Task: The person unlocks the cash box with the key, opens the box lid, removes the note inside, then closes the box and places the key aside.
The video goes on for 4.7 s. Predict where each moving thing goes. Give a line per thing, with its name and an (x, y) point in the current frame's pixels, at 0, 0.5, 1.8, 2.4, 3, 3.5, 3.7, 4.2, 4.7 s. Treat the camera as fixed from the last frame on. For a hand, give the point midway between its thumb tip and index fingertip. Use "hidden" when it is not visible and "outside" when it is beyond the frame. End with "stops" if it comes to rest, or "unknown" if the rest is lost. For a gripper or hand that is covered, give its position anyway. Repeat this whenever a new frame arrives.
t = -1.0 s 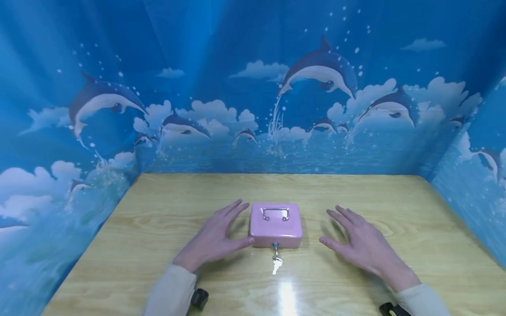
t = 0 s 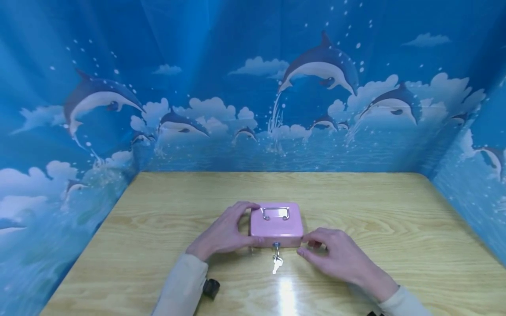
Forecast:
right hand: (299, 249) (282, 254) (278, 258) (278, 258) (296, 250) (299, 231) (297, 230) stops

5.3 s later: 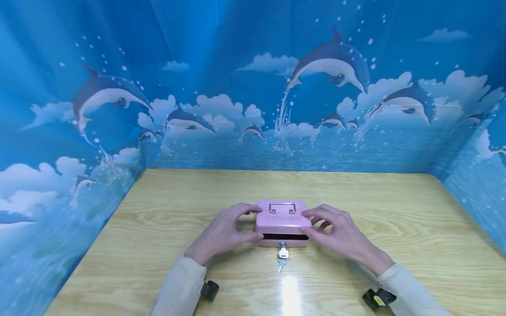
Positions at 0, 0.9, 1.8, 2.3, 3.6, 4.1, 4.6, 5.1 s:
pink metal cash box with hinged lid: (282, 221) (282, 214) (282, 208) stops
black plastic coin tray: (282, 237) (282, 237) (282, 237) (282, 237) (282, 237) (282, 237) (276, 222) (277, 220)
left hand: (261, 224) (259, 208) (260, 193) (260, 191) (259, 224) stops
right hand: (302, 224) (308, 213) (306, 194) (305, 190) (298, 216) (282, 225) stops

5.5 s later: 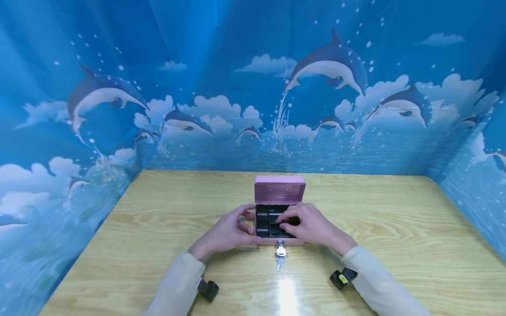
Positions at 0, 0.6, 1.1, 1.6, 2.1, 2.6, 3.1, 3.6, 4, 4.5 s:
black plastic coin tray: (276, 221) (276, 221) (278, 218) (284, 218) (294, 218) (306, 218) (326, 214) (333, 213) (339, 210) (344, 200)
right hand: (277, 225) (277, 224) (278, 221) (285, 220) (296, 221) (309, 222) (328, 219) (336, 218) (341, 214) (346, 204)

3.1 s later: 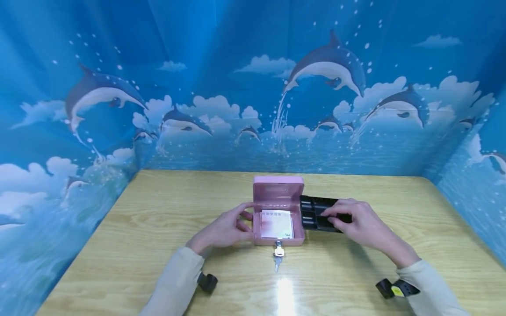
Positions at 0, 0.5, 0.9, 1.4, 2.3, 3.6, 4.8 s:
black plastic coin tray: (324, 214) (331, 214) (337, 210) (342, 200) (350, 187) (352, 186) (355, 186)
right hand: (327, 219) (334, 218) (339, 214) (344, 204) (352, 189) (354, 187) (294, 216)

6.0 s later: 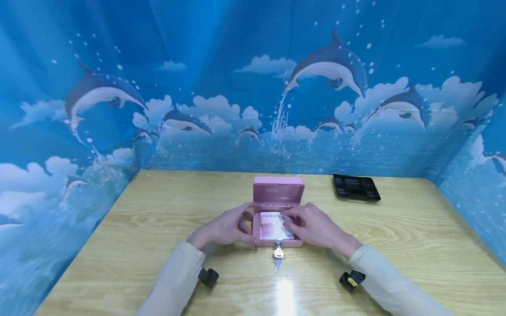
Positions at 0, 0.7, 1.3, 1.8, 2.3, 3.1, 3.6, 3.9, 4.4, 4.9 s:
folded pale pink banknote: (276, 226) (279, 226) (278, 226) (278, 226) (278, 228) (278, 226) (283, 222) (285, 220) (296, 219) (308, 217)
right hand: (281, 220) (282, 224) (281, 226) (287, 220) (286, 222) (287, 217) (292, 212) (295, 209) (307, 207) (321, 204)

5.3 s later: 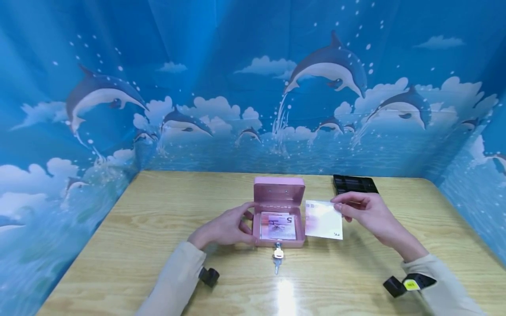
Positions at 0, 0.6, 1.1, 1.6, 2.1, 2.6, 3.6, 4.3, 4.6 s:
right hand: (333, 203) (337, 206) (334, 210) (332, 210) (331, 210) (333, 207) (309, 214) (295, 218) (288, 217)

